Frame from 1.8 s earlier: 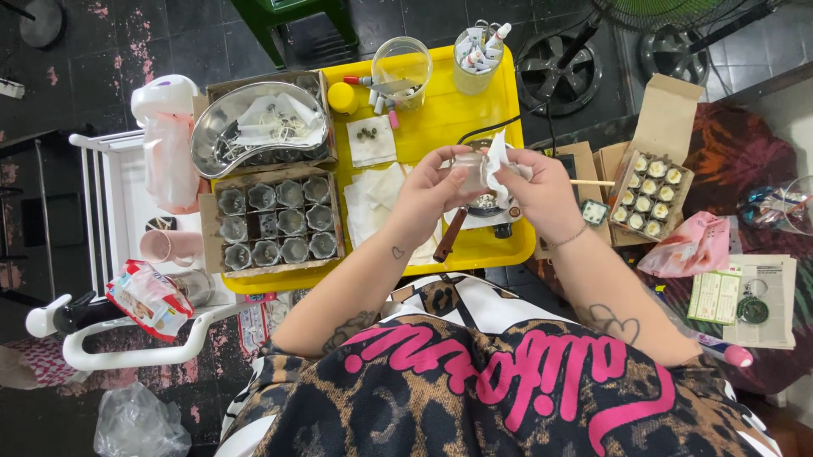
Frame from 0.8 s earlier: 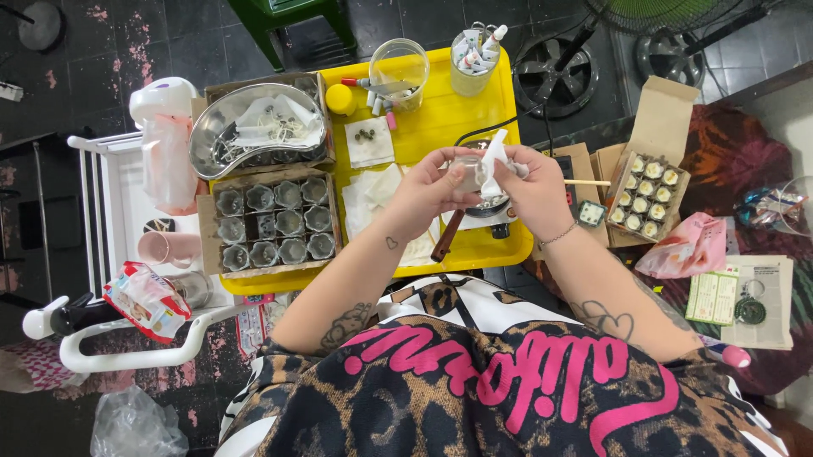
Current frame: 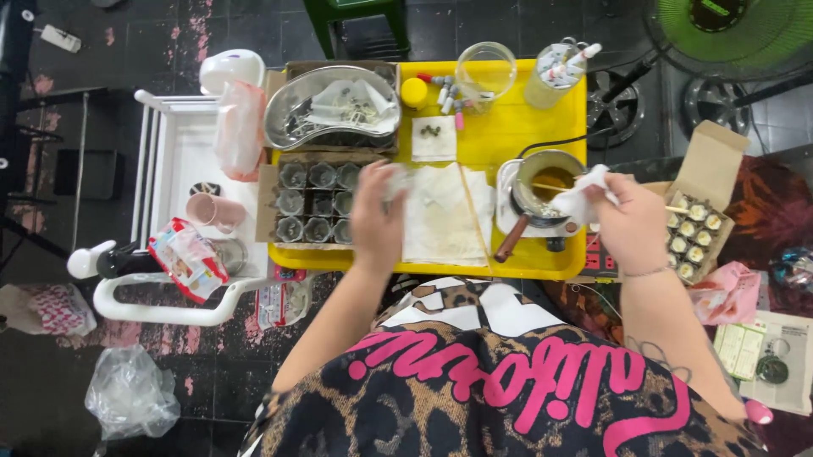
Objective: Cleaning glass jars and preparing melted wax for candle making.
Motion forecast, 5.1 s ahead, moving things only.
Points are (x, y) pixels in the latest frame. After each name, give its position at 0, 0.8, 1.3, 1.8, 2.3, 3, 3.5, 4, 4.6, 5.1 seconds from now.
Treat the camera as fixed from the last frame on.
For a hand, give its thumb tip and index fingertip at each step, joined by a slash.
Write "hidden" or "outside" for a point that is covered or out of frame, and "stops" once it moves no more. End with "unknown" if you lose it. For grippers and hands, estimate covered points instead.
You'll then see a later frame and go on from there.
white paper tissue: (578, 194) (600, 213) (599, 207) (601, 211) (588, 211) (543, 246) (534, 245) (547, 240) stops
small faceted glass jar: (396, 185) (322, 210) (329, 191) stops
small faceted glass jar: (318, 230) (318, 230) (318, 230) (335, 236) (369, 209) (533, 161) (542, 169) (533, 169) (540, 174) (545, 179)
left hand: (404, 190)/(393, 169) (335, 215)/(313, 197) (342, 247)/(317, 234) (346, 252)/(322, 239) (362, 219)/(351, 205) (530, 177)/(520, 153) (543, 184)/(530, 162) (530, 176)/(521, 158) (527, 194)/(528, 165) (533, 201)/(538, 174)
right hand: (589, 189)/(589, 179) (601, 205)/(604, 200) (601, 200)/(603, 194) (604, 206)/(601, 198) (593, 205)/(588, 195) (537, 226)/(560, 168) (534, 221)/(553, 169) (544, 216)/(551, 173) (545, 220)/(558, 167) (540, 220)/(545, 174)

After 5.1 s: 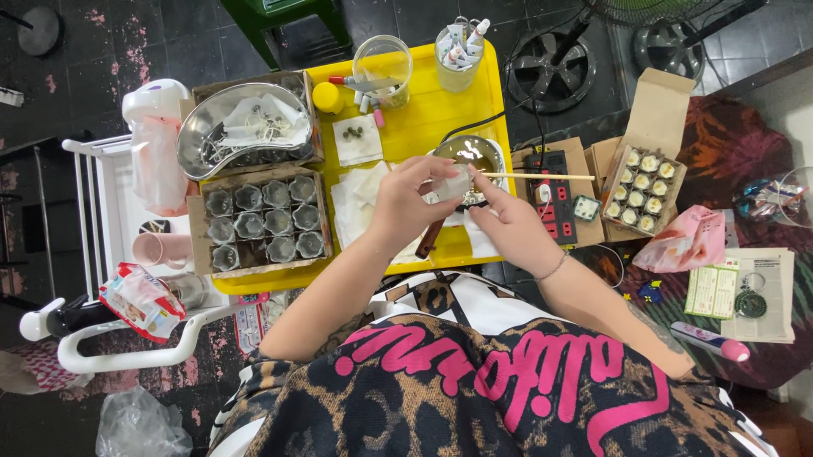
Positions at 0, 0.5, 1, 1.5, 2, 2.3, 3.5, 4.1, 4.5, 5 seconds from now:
white paper tissue: (480, 239) (481, 237) (475, 234) (478, 225) (491, 234) (487, 234) (530, 251) (531, 243) (488, 251) (397, 226)
small faceted glass jar: (450, 183) (436, 168) (439, 176) (441, 176) (437, 177) (438, 176) (432, 182) (418, 202) (307, 240) (354, 258)
left hand: (457, 200)/(455, 172) (423, 156)/(433, 151) (432, 161)/(437, 161) (437, 160)/(440, 163) (426, 155)/(436, 163) (426, 154)/(436, 162) (421, 164)/(433, 167) (400, 181)/(432, 183) (314, 242)/(307, 220) (354, 272)/(348, 242)
right hand: (471, 215)/(468, 167) (477, 217)/(484, 157) (472, 211)/(477, 157) (480, 206)/(462, 165) (488, 212)/(479, 174) (487, 211)/(483, 163) (519, 227)/(507, 194) (523, 217)/(499, 204) (478, 234)/(452, 221) (407, 219)/(392, 194)

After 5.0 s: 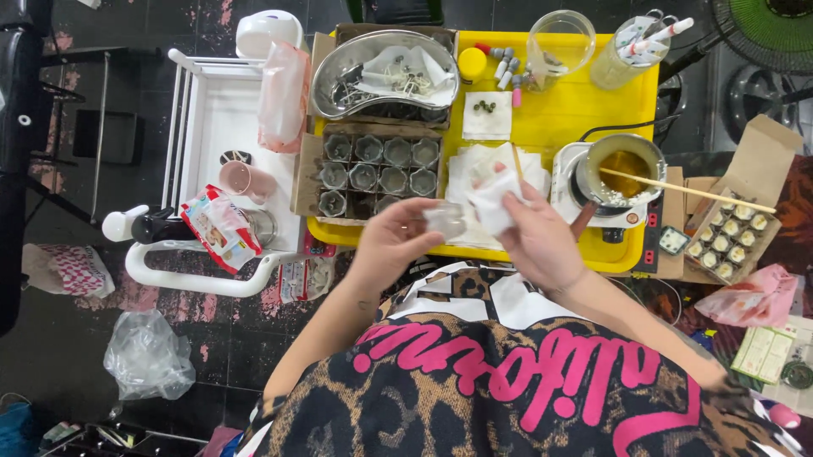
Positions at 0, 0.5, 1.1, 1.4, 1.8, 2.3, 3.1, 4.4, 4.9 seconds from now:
white paper tissue: (494, 201) (459, 221) (475, 203) (454, 217) (482, 228) (495, 232) (497, 241) (622, 219) (616, 200)
small faceted glass jar: (443, 221) (440, 224) (427, 211) (437, 219) (401, 206) (406, 170) stops
small faceted glass jar: (338, 147) (338, 147) (338, 147) (338, 147) (338, 147) (338, 147) (377, 135) (790, 74) outside
left hand: (438, 235)/(437, 204) (451, 244)/(450, 212) (424, 216)/(425, 195) (431, 220)/(436, 206) (416, 226)/(413, 199) (416, 209)/(396, 186) (386, 160)/(363, 144) (602, 159)/(606, 125) (620, 155)/(619, 124)
right hand: (510, 195)/(497, 168) (471, 218)/(453, 218) (474, 215)/(469, 199) (460, 220)/(446, 210) (489, 225)/(479, 213) (502, 231)/(492, 219) (504, 238)/(496, 228) (622, 213)/(645, 157) (611, 189)/(630, 131)

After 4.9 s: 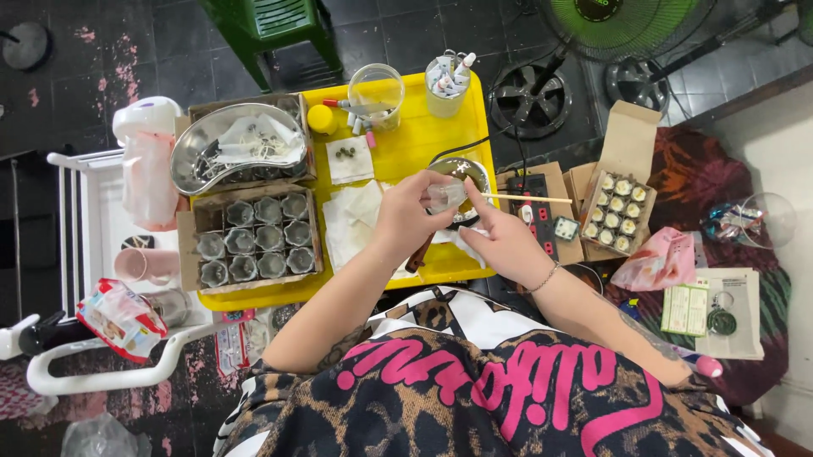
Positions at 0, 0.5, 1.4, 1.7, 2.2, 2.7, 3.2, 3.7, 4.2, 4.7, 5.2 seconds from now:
white paper tissue: (473, 245) (483, 236) (465, 251) (474, 257) (483, 267) (397, 250) (363, 284) (392, 246) (388, 252) (380, 274) (394, 269)
small faceted glass jar: (446, 196) (433, 184) (410, 194) (394, 208) (369, 225) (333, 291) (331, 305) (344, 274) (350, 282) (266, 284) (218, 240)
small faceted glass jar: (211, 245) (211, 245) (211, 245) (211, 245) (211, 245) (211, 245) (211, 245) (211, 245) (211, 245) (211, 245) (225, 254)
left hand: (454, 211)/(446, 183) (439, 191)/(433, 168) (399, 178)/(411, 184) (388, 191)/(401, 195) (359, 204)/(373, 212) (331, 271)/(352, 255) (347, 276)/(365, 273) (370, 274)/(366, 248) (375, 285)/(370, 258) (324, 274)/(309, 254) (258, 240)/(239, 218)
right hand: (465, 236)/(468, 181) (475, 222)/(466, 183) (465, 252)/(461, 197) (474, 258)/(476, 203) (477, 267)/(480, 220) (408, 258)/(394, 221) (378, 287)/(356, 268) (396, 240)/(384, 221) (391, 248)/(380, 233) (380, 265)/(370, 260) (395, 262)/(387, 252)

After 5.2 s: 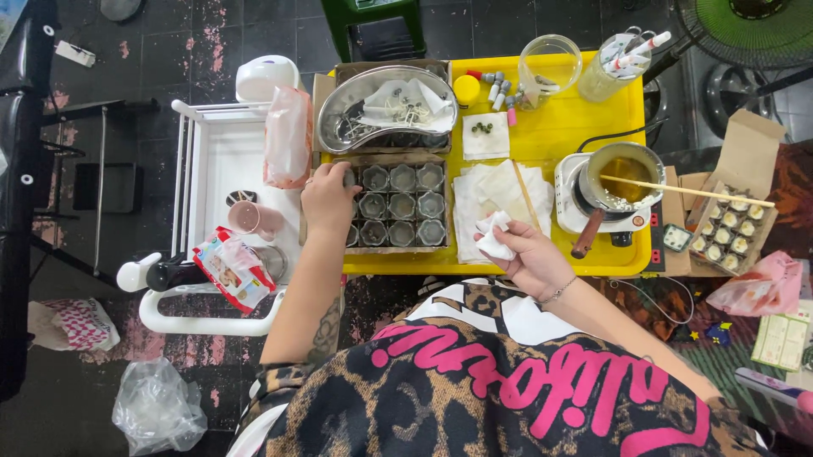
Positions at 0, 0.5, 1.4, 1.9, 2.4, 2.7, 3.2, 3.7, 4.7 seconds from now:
white paper tissue: (495, 236) (489, 239) (484, 244) (524, 259) (580, 225) (573, 209) (573, 202) (570, 211) (596, 199)
small faceted glass jar: (346, 175) (355, 156) stops
small faceted glass jar: (345, 200) (342, 204) (320, 194) (462, 191) (570, 146) (581, 146) (570, 144) (567, 151) (522, 165)
left hand: (358, 190)/(345, 165) (351, 221)/(326, 204) (336, 193)/(311, 186) (440, 187)/(456, 171) (557, 161)/(543, 142) (568, 159)/(553, 143) (551, 141)/(539, 137) (553, 146)/(541, 144) (506, 150)/(516, 151)
right hand: (499, 228)/(489, 218) (494, 233)/(483, 222) (487, 241)/(473, 226) (517, 258)/(503, 212) (567, 219)/(597, 160) (564, 207)/(594, 147) (574, 204)/(590, 157) (561, 208)/(588, 153) (595, 207)/(599, 168)

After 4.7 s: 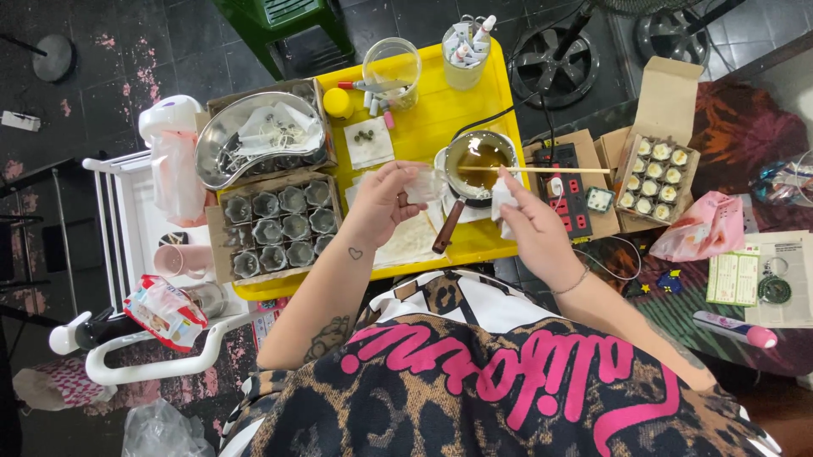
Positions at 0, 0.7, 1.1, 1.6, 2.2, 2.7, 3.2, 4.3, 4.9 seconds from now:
white paper tissue: (504, 203) (399, 222) (409, 224) (409, 223) (426, 227) (454, 247) (585, 249) (587, 191) (583, 186)
small faceted glass jar: (423, 185) (369, 239) (334, 242) (377, 241) (249, 258) (262, 235) (274, 225) stops
metal wax pot with wooden handle: (480, 165) (480, 165) (480, 165) (480, 165) (480, 165) (480, 165) (520, 146) (529, 152) (529, 152)
left hand: (411, 171)/(423, 169) (392, 243)/(380, 219) (374, 232)/(357, 212) (404, 248)/(397, 224) (295, 248)/(276, 231) (297, 226)/(267, 222) (296, 224)/(258, 220) (294, 210)/(252, 205) (401, 210)/(393, 199)
right hand: (505, 211)/(501, 172) (403, 213)/(388, 215) (409, 219)/(396, 208) (414, 225)/(400, 204) (429, 206)/(422, 198) (443, 247)/(439, 216) (568, 243)/(581, 219) (589, 198)/(569, 160) (583, 199)/(576, 179)

